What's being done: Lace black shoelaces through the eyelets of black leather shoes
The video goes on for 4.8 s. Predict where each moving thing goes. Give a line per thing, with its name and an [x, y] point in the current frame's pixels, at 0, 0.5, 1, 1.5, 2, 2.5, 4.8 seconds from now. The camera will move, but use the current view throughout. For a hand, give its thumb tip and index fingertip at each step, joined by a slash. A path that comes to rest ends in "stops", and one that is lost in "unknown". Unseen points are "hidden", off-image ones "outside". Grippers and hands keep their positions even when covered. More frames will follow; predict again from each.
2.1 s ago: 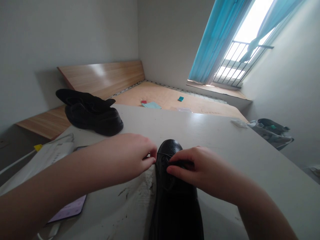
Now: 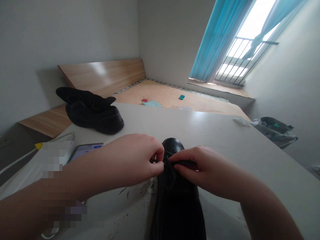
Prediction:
black shoelace: [168, 160] [170, 158] [219, 196] [200, 165] [204, 172] [194, 168] [210, 184]
black leather shoe: [178, 192] [178, 192] [178, 192] [182, 200] [183, 199] [181, 200] [189, 202]
left hand: [160, 163]/[156, 171] [160, 165]/[156, 171] [199, 183]/[218, 182] [183, 171]/[184, 172] [200, 175]/[189, 169] [188, 171]/[193, 170] [201, 186]/[206, 196]
right hand: [176, 168]/[168, 172] [181, 170]/[181, 171] unknown

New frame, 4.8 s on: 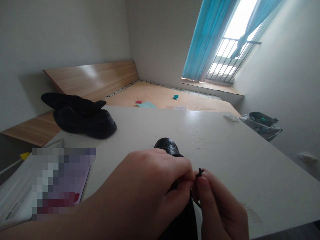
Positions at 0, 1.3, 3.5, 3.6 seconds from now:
black shoelace: [197, 179] [203, 196] hidden hidden
black leather shoe: [178, 197] [177, 191] [174, 199] [173, 210]
left hand: [188, 181]/[192, 190] [197, 177]/[195, 188] [188, 221]/[182, 157] [196, 199]/[184, 160]
right hand: [197, 180]/[185, 179] [202, 174]/[185, 169] unknown

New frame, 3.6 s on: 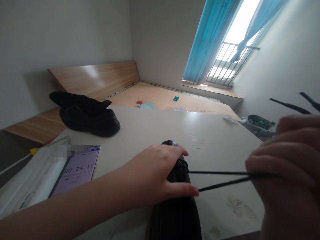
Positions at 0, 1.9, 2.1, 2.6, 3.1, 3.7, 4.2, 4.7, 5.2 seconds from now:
black shoelace: hidden [178, 166] [177, 166] [178, 165] [178, 165] [180, 165] [181, 165] [184, 168] [182, 164]
black leather shoe: [177, 200] [177, 193] [177, 193] [177, 193] [177, 193] [177, 193] [177, 193] [176, 193] [178, 194]
left hand: [197, 190]/[186, 157] [151, 170]/[137, 181] [151, 168]/[141, 182] [155, 166]/[145, 179] [159, 164]/[150, 174] [159, 173]/[152, 184] [164, 168]/[156, 177] [162, 170]/[171, 178] [168, 180]/[168, 187]

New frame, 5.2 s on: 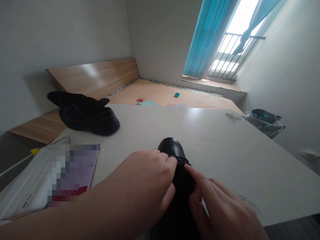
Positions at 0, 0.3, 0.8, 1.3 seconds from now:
black shoelace: [182, 162] [182, 164] [190, 168] [208, 203]
black leather shoe: [179, 193] [177, 195] [180, 202] [178, 225]
left hand: [168, 179]/[169, 186] [161, 178]/[161, 188] [179, 170]/[181, 183] [213, 185]/[223, 206]
right hand: [198, 189]/[185, 168] [200, 186]/[187, 177] [204, 189]/[194, 183] [223, 183]/[216, 191]

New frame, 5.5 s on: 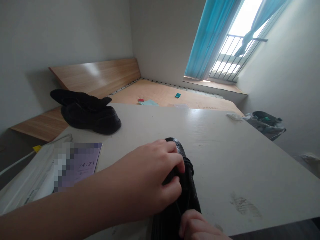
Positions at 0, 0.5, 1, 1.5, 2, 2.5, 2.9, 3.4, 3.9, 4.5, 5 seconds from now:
black shoelace: hidden hidden [205, 182] [192, 139] [190, 130] [185, 135] [178, 140] [177, 141] [178, 143] [184, 134] [188, 141]
black leather shoe: [182, 193] [180, 192] [178, 200] [178, 184] stops
left hand: [178, 179]/[184, 177] [178, 202]/[182, 156] [189, 190]/[184, 155] [181, 144]/[186, 149] [186, 142]/[181, 158] [176, 126]/[183, 137] [174, 128]/[179, 139] [180, 131]/[183, 145] [182, 131]/[185, 151] [187, 136]/[192, 155] [186, 137]/[186, 157]

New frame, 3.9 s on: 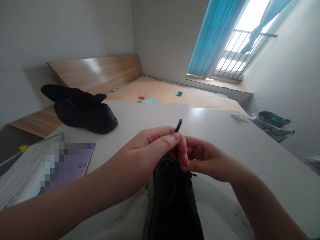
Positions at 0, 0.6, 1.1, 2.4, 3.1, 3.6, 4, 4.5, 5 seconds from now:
black shoelace: [177, 150] [183, 139] [188, 149] [181, 171] [188, 178] [191, 176] [190, 172] [187, 170] [187, 169]
left hand: [181, 136]/[184, 163] [188, 143]/[192, 168] [185, 143]/[185, 169] [172, 178]/[163, 188] [177, 170]/[168, 194] [186, 177]/[182, 185] [185, 172]/[187, 178] [184, 172]/[190, 174] [190, 175]/[190, 183]
right hand: [177, 167]/[176, 158] [174, 165]/[181, 163] [192, 141]/[188, 158] [188, 189]/[193, 183] [208, 185]/[205, 209] [191, 183]/[191, 186] [192, 180]/[190, 180] [190, 178]/[187, 179] [186, 172]/[190, 172]

